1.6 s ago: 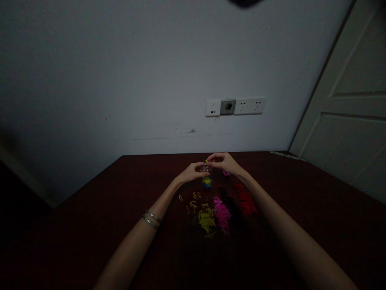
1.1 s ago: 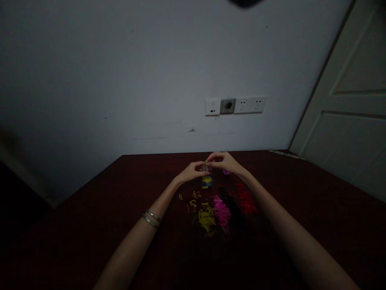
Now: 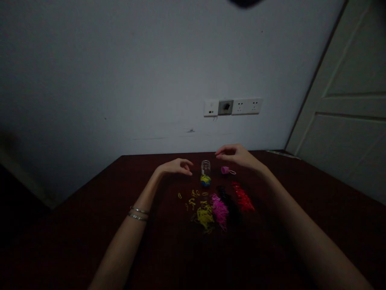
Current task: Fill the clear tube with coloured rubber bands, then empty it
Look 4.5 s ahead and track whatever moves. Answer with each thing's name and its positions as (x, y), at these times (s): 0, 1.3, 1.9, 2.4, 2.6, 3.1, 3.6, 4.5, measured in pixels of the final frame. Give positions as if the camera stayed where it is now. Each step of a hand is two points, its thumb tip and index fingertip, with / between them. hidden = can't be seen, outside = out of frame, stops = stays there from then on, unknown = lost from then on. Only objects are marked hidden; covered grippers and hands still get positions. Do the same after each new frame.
bunch of yellow rubber bands: (204, 215) (198, 211) (199, 158) (205, 156) (203, 157) (203, 158) (204, 159) (206, 177)
left hand: (191, 175)/(194, 167) (184, 183)/(188, 184) (188, 182)/(192, 182) (197, 181)/(197, 170) (197, 181)/(197, 169) (197, 181)/(197, 171) (196, 181)/(197, 172) (196, 185)/(197, 181)
right hand: (218, 158)/(217, 157) (201, 209)/(196, 212) (200, 158)/(200, 157) (205, 156)/(206, 155) (204, 156)/(205, 156) (203, 158)/(204, 158) (204, 159)/(205, 159) (209, 154)/(209, 156)

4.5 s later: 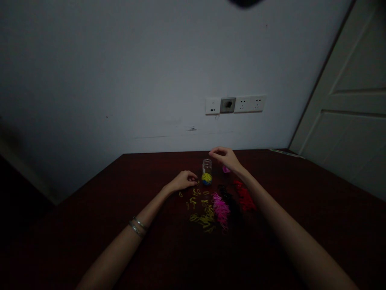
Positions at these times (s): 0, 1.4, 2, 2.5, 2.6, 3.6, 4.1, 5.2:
small bunch of yellow rubber bands: hidden hidden (204, 206) (199, 168) (200, 159) (209, 160) (209, 160) hidden
left hand: (197, 184)/(198, 180) (208, 223)/(213, 216) (206, 210)/(207, 211) (199, 166)/(201, 166) (201, 157)/(201, 156) (210, 157)/(209, 155) (210, 159)/(208, 157) (195, 166)/(195, 165)
right hand: (210, 154)/(211, 155) (225, 171)/(224, 173) (225, 172)/(224, 174) (226, 171)/(225, 173) (225, 171)/(224, 174) (226, 172)/(224, 174) (225, 172)/(224, 174) (223, 175)/(222, 177)

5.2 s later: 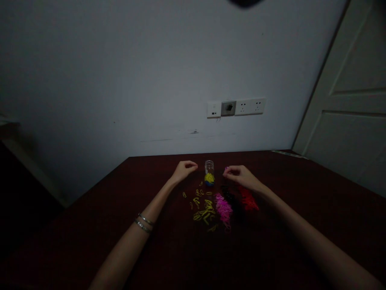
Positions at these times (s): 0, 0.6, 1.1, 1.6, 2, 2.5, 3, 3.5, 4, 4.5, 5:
small bunch of yellow rubber bands: hidden hidden (207, 209) (204, 192) (212, 154) (207, 158) (208, 162) hidden hidden hidden hidden
left hand: (198, 167)/(197, 167) (184, 176)/(185, 177) (184, 178)/(186, 179) stops
right hand: (225, 175)/(224, 177) (211, 218)/(205, 206) (209, 204)/(208, 207) (207, 192)/(204, 193) (213, 155)/(212, 155) (208, 159)/(208, 159) (209, 160)/(209, 161) (211, 159)/(210, 160) (209, 160)/(208, 161) (210, 159)/(207, 160) (217, 153)/(213, 155)

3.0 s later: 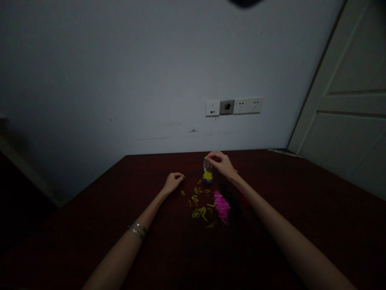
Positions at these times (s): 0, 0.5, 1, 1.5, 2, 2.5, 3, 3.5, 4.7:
small bunch of yellow rubber bands: hidden hidden hidden hidden hidden hidden (201, 190) (202, 157) (207, 153)
right hand: (208, 158)/(207, 159) (210, 157)/(209, 158) (208, 159)/(206, 159) (209, 157)/(206, 159) (215, 151)/(212, 153) (220, 176)/(217, 178) (221, 179)/(216, 180) (224, 175)/(220, 177) (224, 176)/(220, 177)

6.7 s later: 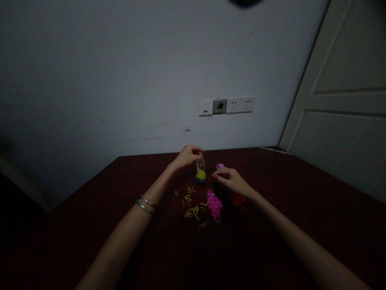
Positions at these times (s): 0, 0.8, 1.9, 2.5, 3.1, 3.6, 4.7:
small bunch of yellow rubber bands: hidden hidden hidden hidden (190, 206) (189, 205) (195, 163)
left hand: (200, 157)/(204, 153) (196, 152)/(197, 150) (180, 171)/(184, 170) stops
right hand: (216, 176)/(212, 178) (215, 178)/(212, 179) (202, 196)/(195, 198) (188, 203)/(184, 192) (194, 217)/(189, 209) (197, 205)/(190, 207) (199, 164)/(197, 165)

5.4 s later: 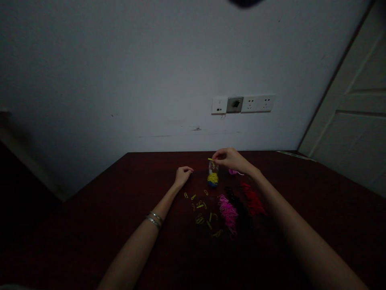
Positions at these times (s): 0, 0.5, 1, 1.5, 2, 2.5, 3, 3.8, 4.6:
small bunch of yellow rubber bands: hidden hidden hidden hidden hidden hidden hidden (214, 175) (214, 157)
left hand: (190, 172)/(194, 171) (189, 172)/(193, 171) (189, 171)/(193, 170) (202, 193)/(205, 191) (205, 195)/(206, 198) (215, 223)/(221, 225) (218, 233)/(222, 232) (211, 178)/(214, 176) (215, 159)/(215, 153)
right hand: (214, 161)/(213, 162) (217, 159)/(214, 159) (219, 157)/(215, 157) (228, 153)/(223, 153) (233, 152)/(229, 152) stops

